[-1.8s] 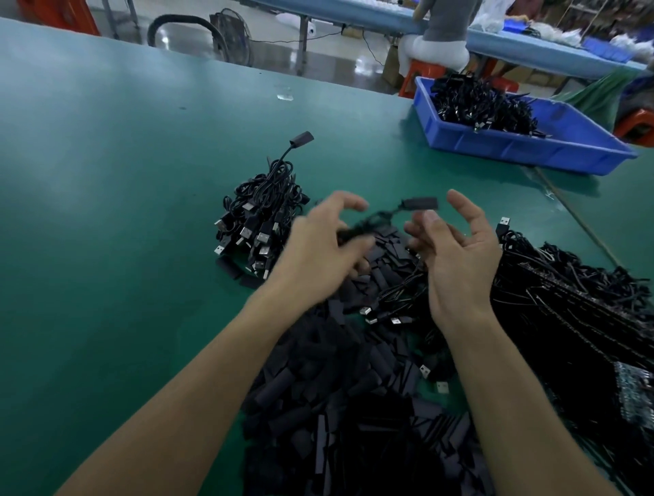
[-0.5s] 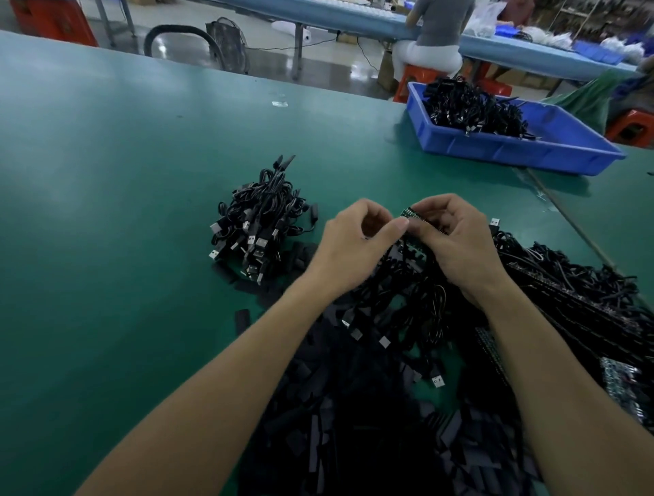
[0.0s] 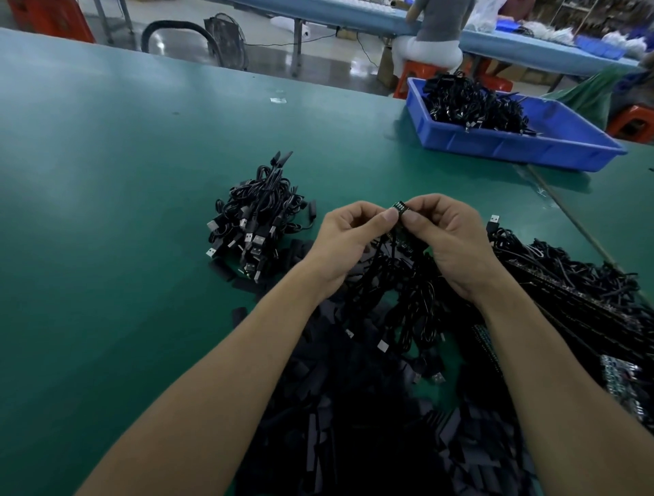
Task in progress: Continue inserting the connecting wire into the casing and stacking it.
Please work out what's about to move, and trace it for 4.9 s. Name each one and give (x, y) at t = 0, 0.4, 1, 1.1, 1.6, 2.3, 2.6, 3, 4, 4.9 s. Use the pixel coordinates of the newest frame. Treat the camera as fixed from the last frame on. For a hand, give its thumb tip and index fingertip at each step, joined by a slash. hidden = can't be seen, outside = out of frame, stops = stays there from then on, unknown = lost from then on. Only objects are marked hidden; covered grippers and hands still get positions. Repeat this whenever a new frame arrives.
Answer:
bunch of black USB cables on circuit board strip: (409, 276) (417, 281) (393, 311) stops
coiled black USB cable: hidden (371, 255) (342, 194) (340, 206) (343, 223) (351, 240) (354, 241) (358, 242) (358, 249) (358, 253)
flat black sleeve casing: hidden hidden hidden hidden (363, 250) (382, 244) (384, 243) (383, 245) (375, 251) (370, 253)
left hand: (394, 217)/(392, 224) (382, 192)/(387, 205) (327, 189)/(341, 202) (319, 204)/(336, 195) (326, 220)/(335, 220) (345, 234)/(348, 238) (347, 236)/(350, 239) (349, 237)/(350, 246) (352, 243)/(355, 248) (354, 249)/(350, 260)
right hand: (401, 218)/(403, 211) (415, 207)/(420, 199) (357, 264)/(355, 251) (334, 272)/(339, 256) (351, 251)/(360, 248) (381, 249)/(378, 234) (380, 244)/(382, 230) (380, 245)/(381, 235) (376, 257)/(371, 243) (364, 258)/(363, 241)

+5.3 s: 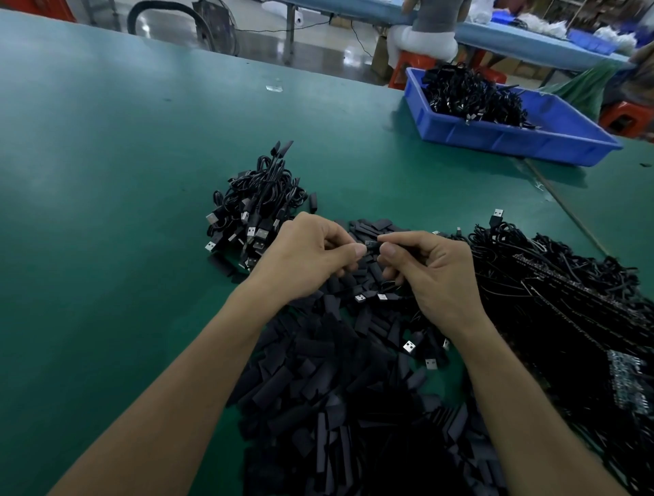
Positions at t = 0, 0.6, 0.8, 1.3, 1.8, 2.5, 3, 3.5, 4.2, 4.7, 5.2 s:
bunch of black USB cables on circuit board strip: (412, 312) (412, 312) (412, 312) (412, 312) (412, 312) (412, 312) (420, 283) (434, 280) (428, 277) (439, 277) (418, 302)
coiled black USB cable: (366, 248) (365, 243) (363, 238) (358, 236) (364, 234) (372, 219) (268, 135) hidden hidden hidden hidden
flat black sleeve casing: (380, 245) (385, 234) (382, 224) (377, 217) (383, 211) (432, 188) (255, 124) hidden hidden hidden hidden
coiled black USB cable: hidden hidden hidden hidden hidden hidden hidden hidden hidden (374, 235) (346, 190)
left hand: (362, 247)/(357, 258) (359, 240)/(360, 255) (359, 237)/(362, 250) (361, 232)/(363, 243) (364, 230)/(367, 237) (367, 241)/(370, 238) (277, 161)/(270, 110) (311, 179)/(301, 158) (393, 217)/(391, 223) (363, 180)/(362, 185) (334, 187)/(354, 189)
right hand: (380, 247)/(378, 237) (388, 233)/(405, 219) (380, 230)/(396, 208) (365, 226)/(387, 196) (373, 217)/(390, 185) (438, 183)/(447, 174) (429, 245)/(440, 234) (422, 225)/(427, 216) (401, 214)/(404, 212) (431, 194)/(438, 198) (398, 254)/(396, 242)

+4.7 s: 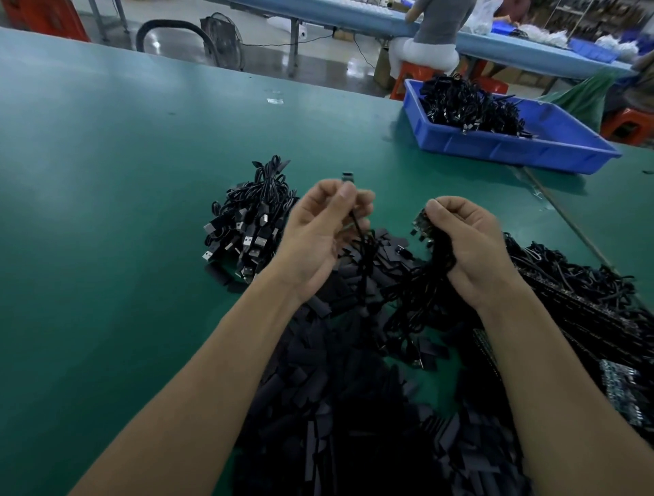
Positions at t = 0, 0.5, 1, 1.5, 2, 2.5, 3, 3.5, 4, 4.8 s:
bunch of black USB cables on circuit board strip: (421, 286) (408, 311) (400, 317) stops
coiled black USB cable: (363, 245) (337, 201) (341, 222) (345, 238) (354, 246) (358, 248) (358, 252) (357, 258) (356, 258) (356, 265)
flat black sleeve casing: hidden hidden (389, 270) (377, 249) (382, 246) (378, 249) (377, 251) (368, 259) stops
left hand: (352, 192)/(351, 197) (325, 199)/(345, 200) (329, 227)/(338, 226) (336, 239)/(338, 239) (345, 247)/(348, 250) (350, 248)/(352, 254) (347, 248)/(354, 254) (355, 255)/(349, 255) (357, 253)/(341, 274) (353, 262)/(352, 278)
right hand: (421, 205)/(428, 209) (392, 263)/(390, 251) (376, 273)/(381, 270) (374, 251)/(371, 239) (378, 245)/(380, 237) (373, 246)/(376, 239) (370, 253)/(375, 237) (368, 263)/(364, 252) stops

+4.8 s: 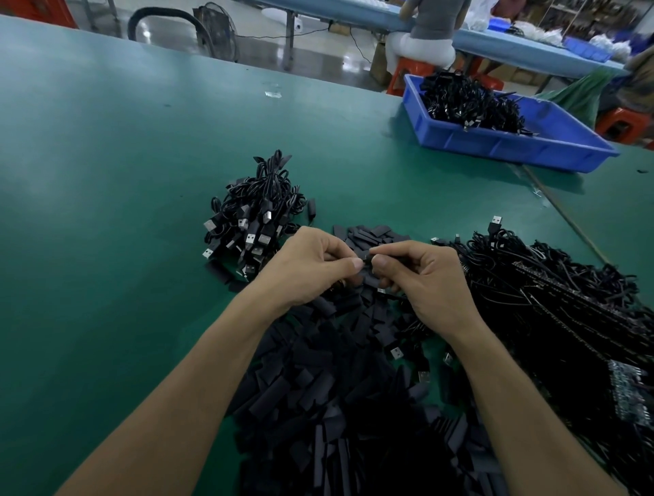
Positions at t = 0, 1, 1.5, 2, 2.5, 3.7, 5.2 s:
bunch of black USB cables on circuit board strip: (411, 319) (411, 319) (411, 319) (411, 319) (422, 285) (412, 278) (406, 300)
coiled black USB cable: (363, 263) (369, 249) (366, 238) (375, 236) (271, 161) hidden hidden
flat black sleeve casing: (375, 259) (387, 230) (382, 217) (424, 207) (241, 97) hidden hidden
left hand: (360, 260)/(359, 276) (370, 245)/(367, 259) (373, 239)/(375, 252) (371, 244)/(359, 261) (283, 159)/(264, 140) (397, 229)/(392, 231) (329, 219)/(339, 200)
right hand: (373, 260)/(369, 251) (376, 234)/(394, 210) (379, 221)/(390, 199) (430, 210)/(440, 195) (440, 260)/(442, 242) (401, 221)/(402, 221) (414, 261)/(398, 247)

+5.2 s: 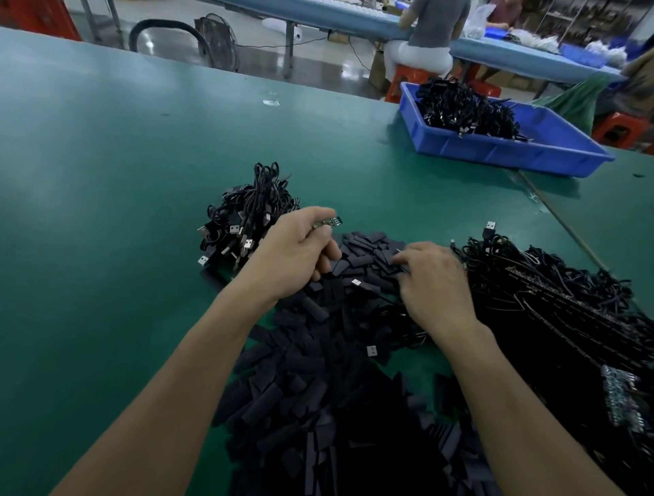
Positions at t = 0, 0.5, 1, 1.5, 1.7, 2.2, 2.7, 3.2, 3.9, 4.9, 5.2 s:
coiled black USB cable: (327, 223) (326, 231) (333, 238) (345, 250) (348, 250) (351, 251) (353, 253) (352, 266) stops
flat black sleeve casing: hidden hidden (357, 251) (380, 246) (379, 246) (379, 251) (378, 254) (371, 265) (369, 261) (369, 261) (380, 259)
left hand: (321, 226)/(331, 208) (313, 228)/(322, 225) (320, 237)/(327, 224) (333, 251)/(343, 251) (335, 253)/(343, 249) (339, 253)/(347, 255) (345, 253)/(353, 259) (344, 263)/(355, 264) (346, 256)/(343, 270) (350, 265)/(356, 252) (353, 263)/(355, 252)
right hand: (408, 268)/(392, 254) (329, 288)/(339, 269) (347, 254)/(347, 261) (383, 250)/(376, 238) (374, 252)/(373, 237) (371, 253)/(373, 246) (368, 258)/(372, 245) (364, 270)/(363, 255) (366, 266)/(366, 255) (361, 264)/(363, 253) (362, 259)/(376, 233)

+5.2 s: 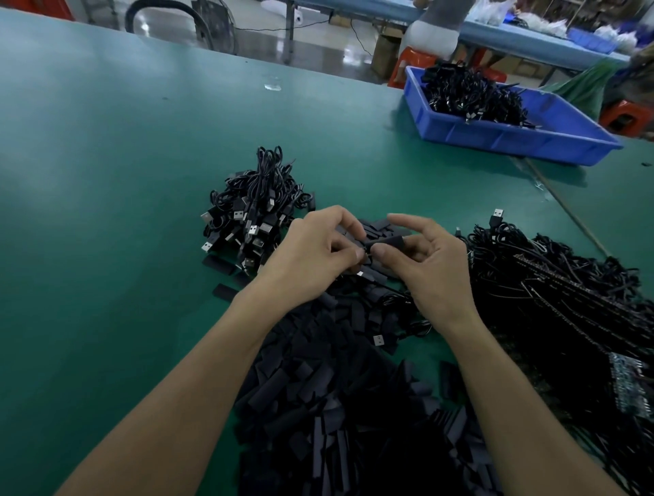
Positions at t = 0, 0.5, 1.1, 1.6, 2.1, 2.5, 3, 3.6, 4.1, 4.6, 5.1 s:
bunch of black USB cables on circuit board strip: (407, 305) (407, 305) (407, 305) (407, 305) (429, 289) (431, 288) (426, 290) (396, 260) (405, 275) (411, 267) (454, 287)
coiled black USB cable: (364, 248) (363, 238) (367, 231) (376, 233) (282, 149) (279, 157) hidden hidden hidden hidden hidden
flat black sleeve casing: (388, 244) (385, 226) (385, 213) (412, 208) (254, 103) hidden hidden hidden hidden hidden hidden
coiled black USB cable: hidden hidden hidden hidden hidden hidden hidden hidden hidden (380, 248) (319, 195)
left hand: (361, 249)/(363, 237) (362, 237)/(350, 236) (366, 231)/(347, 228) (376, 225)/(364, 252) (288, 155)/(264, 124) (290, 171)/(256, 115) (292, 173)/(260, 134) (367, 222)/(372, 229) (375, 235)/(373, 238) (382, 211)/(382, 216) (320, 150)/(340, 152)
right hand: (370, 245)/(385, 218) (383, 232)/(401, 205) (376, 219)/(390, 193) (403, 210)/(421, 200) (443, 263)/(453, 237) (454, 265)/(462, 245) (443, 260)/(443, 243) (373, 252)/(379, 226) (385, 225)/(391, 223) (413, 200)/(411, 201) (449, 227)/(444, 217)

